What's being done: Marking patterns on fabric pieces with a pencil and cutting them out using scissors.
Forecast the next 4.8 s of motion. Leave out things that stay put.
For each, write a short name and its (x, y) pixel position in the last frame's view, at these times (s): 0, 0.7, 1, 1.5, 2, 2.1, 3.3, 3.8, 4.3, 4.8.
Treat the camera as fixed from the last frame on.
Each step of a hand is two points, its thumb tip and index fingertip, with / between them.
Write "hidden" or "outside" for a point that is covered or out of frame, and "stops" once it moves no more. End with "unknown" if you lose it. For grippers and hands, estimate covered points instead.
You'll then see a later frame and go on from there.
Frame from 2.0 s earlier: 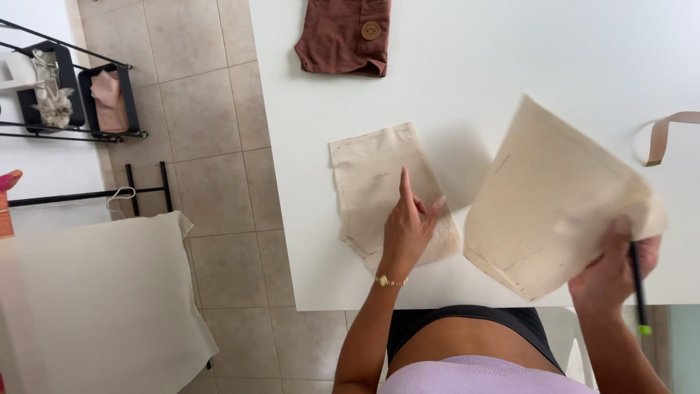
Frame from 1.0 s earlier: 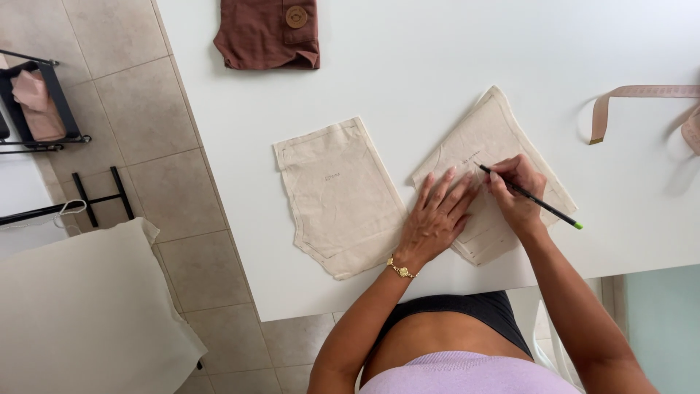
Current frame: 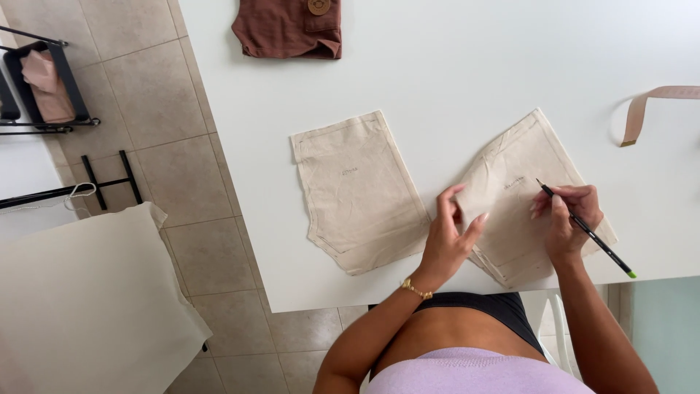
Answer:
larger cream fabric pattern piece: (528, 201) (500, 125) (500, 125) (500, 125) (497, 134) (503, 126) (484, 178) (492, 178) stops
smaller cream fabric pattern piece: (358, 194) (365, 191) (362, 187) (359, 189) (359, 187) (361, 184) (333, 175) stops
black pencil with green end: (586, 229) (463, 183) (394, 206) (416, 201) (525, 198) (526, 190) (501, 255) outside outside outside
left hand: (483, 217)/(460, 188) (352, 202)/(346, 180) (357, 203)/(333, 180) (355, 205)/(334, 181) (356, 202)/(351, 176) (377, 215)/(372, 189) (359, 207)/(352, 178) (491, 216)/(501, 187) stops
right hand: (558, 194)/(556, 195) (435, 149)/(438, 151) (365, 187)/(365, 183) (387, 179)/(386, 176) (517, 179)/(533, 149) (519, 174)/(538, 146) (477, 245)/(505, 212) outside unknown

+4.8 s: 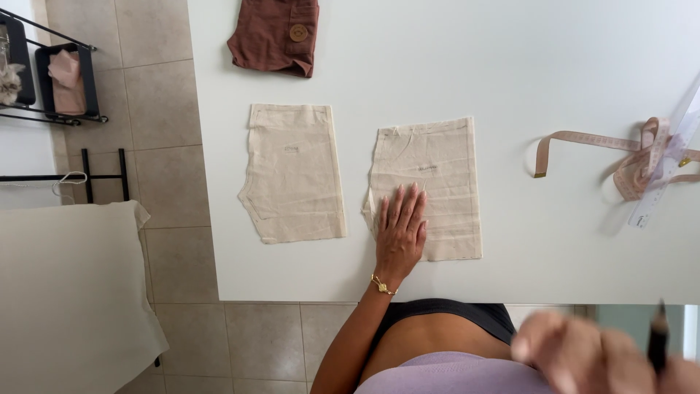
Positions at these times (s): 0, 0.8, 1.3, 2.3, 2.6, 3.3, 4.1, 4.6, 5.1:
black pencil with green end: (657, 345) (546, 183) (525, 160) (506, 131) (505, 133) (469, 136) (518, 137) (505, 114) (528, 108)
left hand: (424, 221)/(425, 194) (419, 171)/(422, 143) stops
right hand: (695, 373)/(681, 360) (514, 166)/(514, 167) (496, 151)/(491, 151) (474, 133)/(475, 136) (473, 137)/(474, 141) (439, 138)/(439, 139) (480, 138)/(482, 138) (475, 126)/(473, 125) (499, 115)/(499, 116)

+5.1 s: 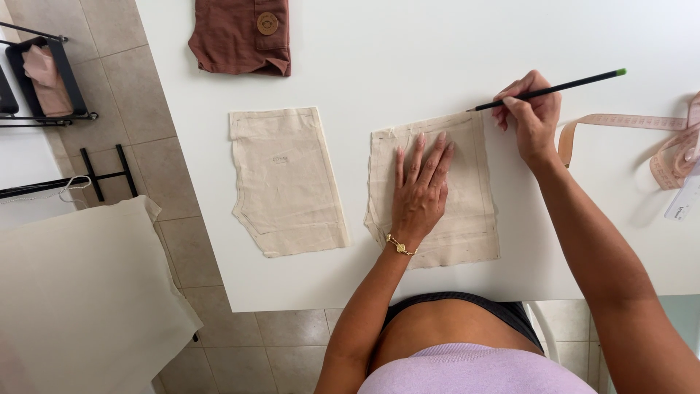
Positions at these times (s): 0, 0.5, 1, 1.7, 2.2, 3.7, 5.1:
black pencil with green end: (546, 91) (520, 111) (520, 112) (518, 112) (517, 113) (507, 114) (505, 110)
left hand: (436, 174)/(453, 144) (443, 173)/(455, 144) (443, 173)/(455, 144) (443, 173)/(455, 144) (443, 173)/(453, 145) (445, 173)/(451, 145) (465, 209)/(477, 185)
right hand: (511, 100)/(511, 102) (482, 120)/(482, 119) (482, 121)/(482, 120) (480, 121)/(479, 121) (480, 123)/(478, 123) (480, 138)/(479, 143) (481, 136)/(482, 143)

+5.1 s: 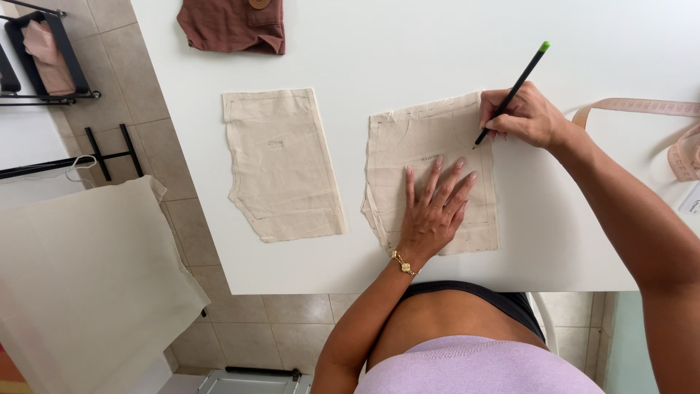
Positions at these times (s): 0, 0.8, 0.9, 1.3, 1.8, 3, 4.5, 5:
black pencil with green end: (511, 95) (519, 90) (532, 77) (552, 91) (475, 120) (478, 136) (478, 125) (478, 127)
left hand: (465, 199)/(478, 175) (464, 201)/(477, 175) (465, 199)/(476, 175) (426, 188)/(423, 161) (407, 170)/(396, 141) (377, 177)/(373, 148) (401, 168)/(394, 138) (400, 168)/(393, 137)
right hand: (484, 123)/(485, 130) (482, 118)/(478, 122) (487, 99)/(485, 101) (508, 85)/(515, 90) (443, 123)/(439, 120) (451, 145)/(445, 149) (447, 127)/(441, 128) (447, 132)/(442, 135)

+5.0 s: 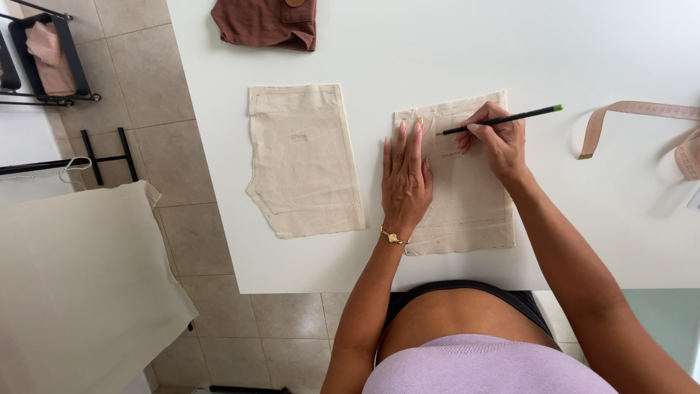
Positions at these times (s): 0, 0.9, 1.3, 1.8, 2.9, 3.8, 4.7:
black pencil with green end: (500, 120) (499, 141) (499, 143) (494, 149) (500, 157) (494, 165) (500, 186)
left hand: (423, 159)/(420, 127) (425, 158)/(420, 126) (425, 158)/(420, 126) (425, 158)/(420, 126) (421, 171)/(429, 138) (423, 171)/(429, 138) (431, 218)/(441, 199)
right hand: (469, 125)/(463, 128) (470, 139)/(463, 140) (470, 144)/(462, 148) (467, 153)/(461, 156) (470, 155)/(464, 156) (465, 170)/(461, 174) (470, 181)/(466, 183)

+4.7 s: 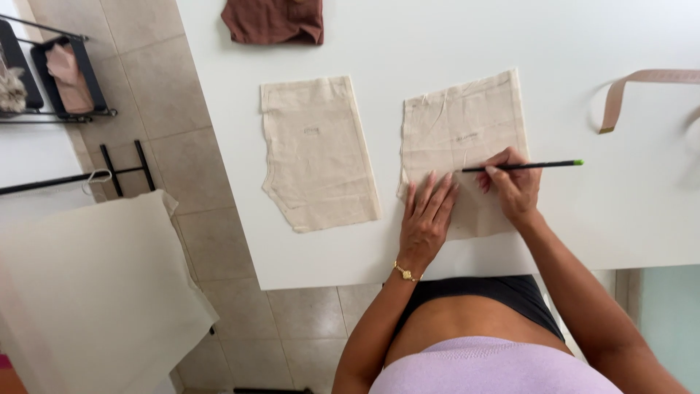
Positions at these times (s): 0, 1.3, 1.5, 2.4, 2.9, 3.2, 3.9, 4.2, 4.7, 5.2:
black pencil with green end: (520, 166) (496, 215) (503, 214) (521, 212) (537, 210) (585, 207) (522, 141) (521, 146) (527, 147) (658, 178)
right hand: (488, 163)/(484, 166) (480, 192)/(481, 191) (485, 191)/(486, 192) (510, 186)/(511, 189) (525, 182)/(525, 186) (569, 177)/(571, 179) (491, 148)/(487, 147) (491, 154)/(487, 152) (495, 157)/(492, 157) (630, 176)/(631, 175)

